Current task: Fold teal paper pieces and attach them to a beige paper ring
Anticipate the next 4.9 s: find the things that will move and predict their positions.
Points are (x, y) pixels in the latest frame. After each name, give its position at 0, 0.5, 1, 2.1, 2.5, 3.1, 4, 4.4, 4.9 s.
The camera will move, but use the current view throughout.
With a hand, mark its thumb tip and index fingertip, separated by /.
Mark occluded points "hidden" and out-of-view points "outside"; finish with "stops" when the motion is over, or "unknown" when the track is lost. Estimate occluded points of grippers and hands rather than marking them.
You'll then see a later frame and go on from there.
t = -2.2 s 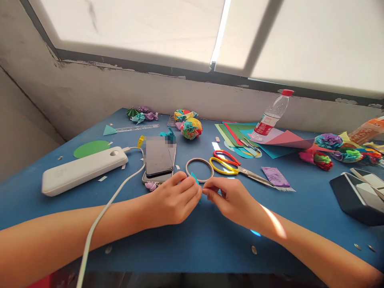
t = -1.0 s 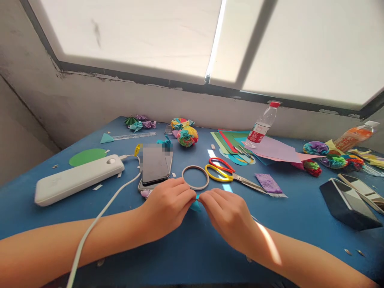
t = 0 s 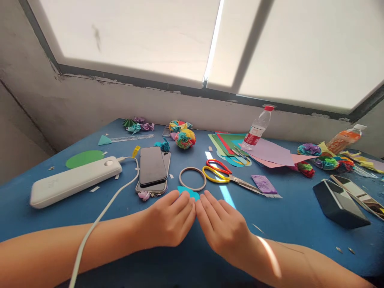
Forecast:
folded teal paper piece: (190, 194) (195, 208) (196, 205) (195, 207) (196, 211) (194, 213) (190, 190) (192, 192) (193, 188)
left hand: (194, 214)/(194, 207) (190, 205)/(195, 205) (189, 207)/(187, 214) (191, 204)/(190, 208) (190, 207)/(185, 213) (189, 207)/(186, 212) (193, 205)/(191, 204) (194, 205)/(188, 208) (193, 207)/(190, 206)
right hand: (205, 214)/(196, 203) (207, 203)/(204, 215) (206, 206)/(203, 218) (207, 203)/(200, 205) (206, 205)/(205, 216) (211, 205)/(207, 218) (207, 200)/(197, 204) (202, 199)/(200, 207) (202, 199)/(197, 196)

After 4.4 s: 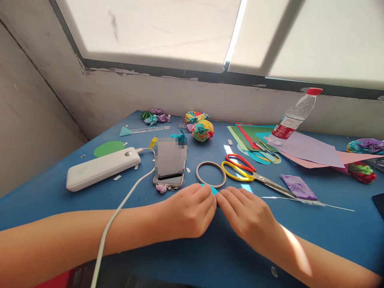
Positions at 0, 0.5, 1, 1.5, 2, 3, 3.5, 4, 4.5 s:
left hand: (214, 206)/(207, 208) (214, 207)/(210, 205) (210, 198)/(206, 203) (208, 200)/(205, 202) (213, 201)/(212, 197) (215, 199)/(202, 206) (206, 194)/(207, 192) (207, 201)/(214, 195) (207, 197)/(215, 196)
right hand: (224, 200)/(221, 207) (223, 199)/(217, 195) (221, 197)/(222, 202) (221, 199)/(221, 201) (221, 196)/(219, 195) (221, 203)/(217, 197) (230, 184)/(223, 179) (220, 198)/(218, 198) (221, 202)/(223, 205)

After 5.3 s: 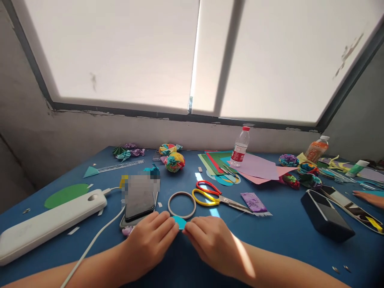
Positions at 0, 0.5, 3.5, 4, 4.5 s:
left hand: (174, 230)/(180, 230) (175, 236)/(182, 231) (176, 236)/(171, 249) (176, 243)/(183, 240) (178, 245)/(183, 241)
right hand: (188, 232)/(191, 240) (186, 232)/(191, 240) (172, 278)/(157, 266) (195, 224)/(184, 216) (212, 205)/(220, 176)

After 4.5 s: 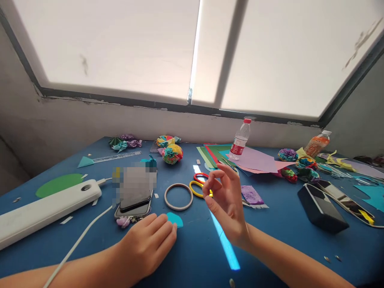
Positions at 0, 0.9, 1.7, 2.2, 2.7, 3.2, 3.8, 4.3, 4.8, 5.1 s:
left hand: (172, 236)/(178, 233) (174, 234)/(177, 233) (174, 234)/(177, 233) (173, 233)/(175, 235) (172, 235)/(177, 234) (172, 239)/(178, 233) (175, 246)/(187, 234) (174, 236)/(187, 226) (173, 242)/(185, 228) (172, 243)/(182, 229)
right hand: (209, 197)/(218, 168) (215, 212)/(196, 181) (198, 211)/(201, 197) (198, 221)/(206, 209) (196, 222)/(210, 208) (196, 227)/(210, 210) (194, 221)/(202, 203) (193, 224)/(198, 204) (190, 222)/(197, 208) (190, 221)/(198, 206)

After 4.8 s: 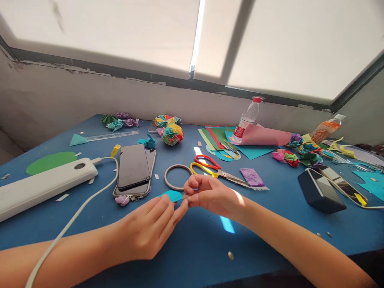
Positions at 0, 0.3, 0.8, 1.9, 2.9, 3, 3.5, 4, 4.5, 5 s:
folded teal paper piece: (174, 196) (174, 198) (172, 197) (174, 206) (173, 209) (173, 209) (175, 204) (174, 204) (171, 199) (175, 200)
left hand: (174, 221)/(186, 208) (173, 222)/(183, 209) (169, 210)/(179, 203) (170, 201)/(174, 204) (171, 203)/(174, 207) (171, 203)/(174, 209) (169, 216)/(178, 212) (169, 227)/(176, 219) (173, 232)/(179, 217) (172, 221)/(177, 215)
right hand: (192, 204)/(199, 189) (192, 202)/(200, 187) (183, 203)/(180, 198) (188, 212)/(181, 204) (187, 217)/(180, 205) (185, 220)/(178, 207) (187, 218)/(181, 207) (186, 225)/(181, 213) (189, 214)/(188, 219) (185, 218)/(181, 209)

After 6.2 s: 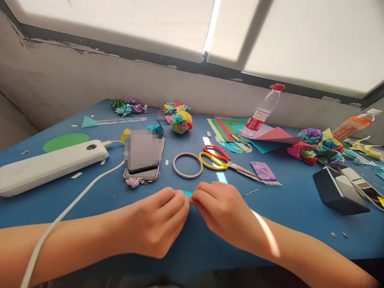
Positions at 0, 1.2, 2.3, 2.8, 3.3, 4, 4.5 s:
folded teal paper piece: (187, 195) (174, 173) (178, 182) (178, 182) (178, 183) (179, 185) (178, 182)
left hand: (185, 220)/(185, 213) (171, 191)/(173, 188) (169, 188)/(167, 196) (173, 189)/(167, 199) (174, 194)/(165, 203) (175, 196)/(167, 207) (176, 195)/(172, 197)
right hand: (196, 200)/(201, 211) (185, 179)/(189, 186) (189, 184)/(188, 196) (190, 190)/(191, 203) (190, 189)/(191, 202) (188, 192)/(190, 204) (185, 187)/(184, 191)

